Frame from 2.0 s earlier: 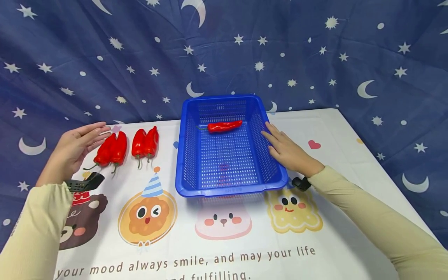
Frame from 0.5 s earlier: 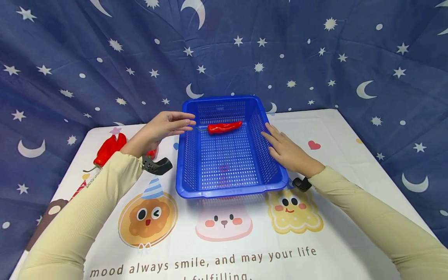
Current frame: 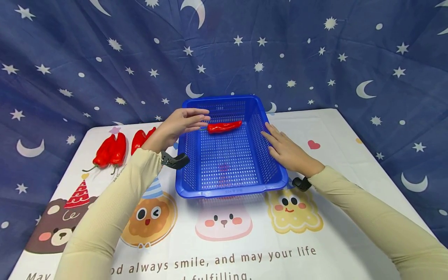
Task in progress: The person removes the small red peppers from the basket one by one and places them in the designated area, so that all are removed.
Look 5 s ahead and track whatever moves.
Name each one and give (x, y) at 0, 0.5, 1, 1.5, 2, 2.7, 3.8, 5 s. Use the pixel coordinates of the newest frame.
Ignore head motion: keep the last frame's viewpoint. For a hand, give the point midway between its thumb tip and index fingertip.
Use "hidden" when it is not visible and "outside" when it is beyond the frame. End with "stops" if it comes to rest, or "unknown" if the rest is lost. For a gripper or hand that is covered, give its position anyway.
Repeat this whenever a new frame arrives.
left hand: (205, 115) (216, 110) (220, 110) (222, 111) (221, 112) (221, 114) (222, 122) (226, 131)

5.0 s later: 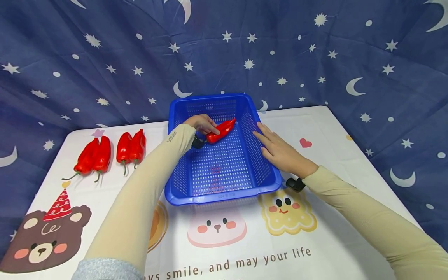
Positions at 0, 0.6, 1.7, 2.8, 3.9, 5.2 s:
red pepper: (221, 131) (221, 133) (222, 130) (212, 119) (153, 135) (148, 142)
left hand: (217, 131) (218, 133) (217, 132) (206, 121) (149, 138) (143, 145)

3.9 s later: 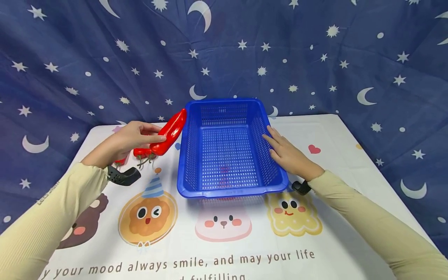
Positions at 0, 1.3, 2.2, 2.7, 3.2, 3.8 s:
red pepper: (170, 131) (164, 139) (166, 148) (168, 151) stops
left hand: (165, 135) (158, 142) (162, 151) (164, 153) (162, 153) (153, 148)

